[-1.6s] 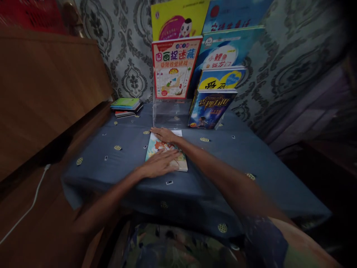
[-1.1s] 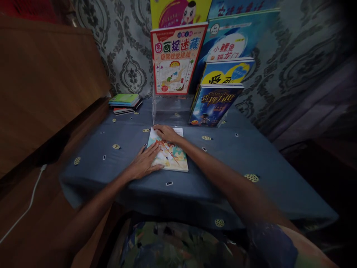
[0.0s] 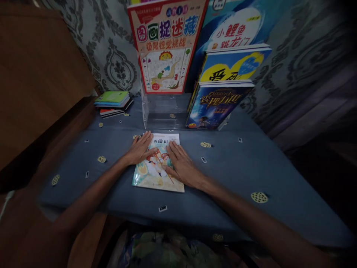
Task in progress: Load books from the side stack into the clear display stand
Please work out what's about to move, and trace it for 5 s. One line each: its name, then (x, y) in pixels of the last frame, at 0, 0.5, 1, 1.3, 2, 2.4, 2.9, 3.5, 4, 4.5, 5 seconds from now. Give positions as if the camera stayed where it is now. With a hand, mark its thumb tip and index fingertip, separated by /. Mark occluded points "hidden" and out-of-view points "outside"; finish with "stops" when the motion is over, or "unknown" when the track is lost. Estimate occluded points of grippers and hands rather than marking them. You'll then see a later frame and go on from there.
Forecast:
white and teal Journey to the West book: (160, 161) (160, 160) (160, 160) (161, 160) (159, 160) (158, 159) (160, 160) (161, 161) (171, 146) (172, 157) (171, 168)
left hand: (157, 148)/(154, 135) (158, 149)/(154, 135) (159, 150)/(156, 135) (175, 149)/(178, 138) (179, 148)/(180, 144) (180, 193)/(190, 174) (156, 160)/(154, 147) (148, 134)/(151, 139) (148, 109)/(161, 116) (161, 184)/(169, 162) (159, 191)/(171, 175)
right hand: (162, 167)/(163, 147) (164, 147)/(167, 132) (169, 172)/(172, 146) (168, 171)/(171, 146) (177, 141)/(172, 133) (174, 142)/(170, 134) (173, 163)/(173, 148) (173, 167)/(175, 148) (187, 138)/(178, 129) (184, 173)/(184, 167) (180, 172)/(164, 165)

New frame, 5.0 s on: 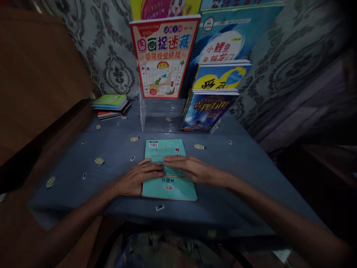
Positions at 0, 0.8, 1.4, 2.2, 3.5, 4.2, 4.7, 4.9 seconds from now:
left hand: (156, 190)/(167, 175) (153, 193)/(165, 174) (164, 153)/(160, 136) (176, 164)/(174, 144) (186, 213)/(201, 199) (182, 199)/(191, 188) (157, 156)/(155, 145) (157, 155)/(155, 145)
right hand: (176, 171)/(161, 165) (170, 150)/(169, 139) (169, 149)/(170, 138) (171, 145)/(169, 137) (141, 171)/(137, 154) (168, 155)/(169, 143) (178, 153)/(178, 143) (178, 153)/(176, 141)

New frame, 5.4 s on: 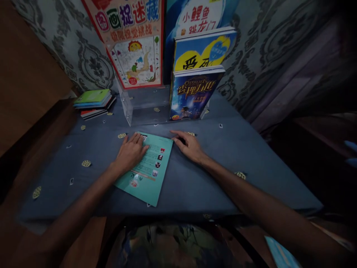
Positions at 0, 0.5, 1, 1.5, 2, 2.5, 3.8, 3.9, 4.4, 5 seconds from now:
white and teal Journey to the West book: (146, 165) (146, 166) (145, 165) (144, 163) (141, 163) (141, 164) (153, 191) (154, 193) (154, 167) (152, 147)
left hand: (146, 145)/(143, 137) (170, 149)/(169, 140) (173, 155)/(174, 145) (160, 193)/(167, 179) (156, 212)/(158, 194) (160, 214)/(158, 193) (131, 221)/(133, 198) (128, 237)/(134, 204) (132, 163)/(130, 149) (126, 147)/(128, 132)
right hand: (175, 139)/(168, 132) (177, 138)/(169, 131) (176, 136)/(169, 131) (172, 141)/(167, 138) (158, 146)/(154, 143) (123, 176)/(113, 175) (178, 209)/(159, 195) (179, 208)/(161, 196) (175, 171)/(166, 150) (174, 139)/(167, 127)

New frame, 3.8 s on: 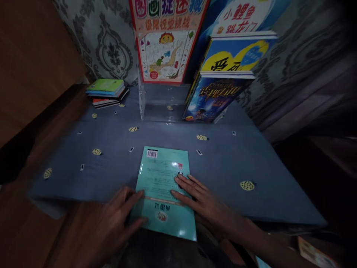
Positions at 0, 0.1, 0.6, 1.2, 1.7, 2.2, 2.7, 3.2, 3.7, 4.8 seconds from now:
white and teal Journey to the West book: (164, 188) (165, 189) (171, 164) (171, 145) (170, 136) (181, 27) outside (173, 10) (167, 20) (164, 41)
left hand: (142, 213)/(144, 191) (138, 227)/(145, 197) (149, 158)/(146, 144) (148, 142)/(147, 127) (153, 126)/(152, 123) outside outside outside outside/(146, 1) (135, 0)/outside
right hand: (186, 208)/(172, 192) (188, 207)/(174, 193) (195, 172)/(187, 150) (199, 140)/(189, 128) (195, 138)/(186, 127) (225, 20)/(211, 12) outside (195, 1)/outside (192, 7)/outside outside

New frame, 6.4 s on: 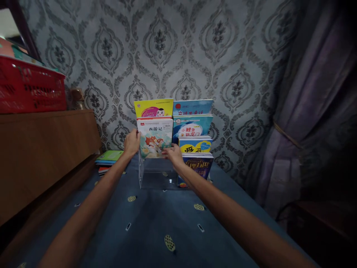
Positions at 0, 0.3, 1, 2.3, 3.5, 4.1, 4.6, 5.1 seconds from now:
thin lime green book: (110, 156) (110, 156) (110, 156) (112, 156) (111, 168) (114, 198) (152, 242) (160, 242)
left hand: (139, 133)/(140, 134) (139, 132)/(140, 135) (142, 126)/(143, 130) (126, 159)/(121, 157) (110, 180)/(113, 171) (102, 221)/(113, 206) outside/(149, 255) outside/(158, 257)
right hand: (163, 147)/(166, 142) (164, 151)/(167, 143) (164, 156)/(168, 145) (155, 208)/(149, 212) (153, 209)/(148, 211) (154, 211)/(148, 211) (136, 235)/(126, 227) (152, 218)/(149, 203)

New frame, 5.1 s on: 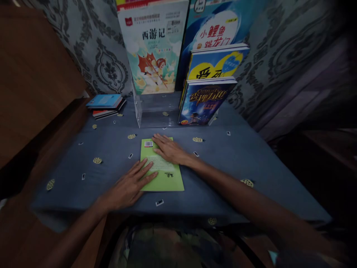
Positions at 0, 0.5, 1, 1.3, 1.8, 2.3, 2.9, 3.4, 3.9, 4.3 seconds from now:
left hand: (142, 186)/(159, 173) (151, 180)/(158, 161) (167, 152)/(164, 137) (186, 170)/(183, 150) (189, 204)/(193, 178) (161, 153)/(161, 139) (154, 143)/(158, 136) (159, 148)/(170, 142) (159, 145)/(166, 140) (155, 145)/(164, 141)
right hand: (153, 149)/(151, 139) (165, 150)/(163, 139) (173, 139)/(167, 130) (175, 135)/(169, 129) (169, 148)/(164, 139) (169, 148)/(164, 140) (162, 184)/(155, 163) (164, 201)/(155, 182) (165, 197)/(160, 172) (164, 193)/(158, 181)

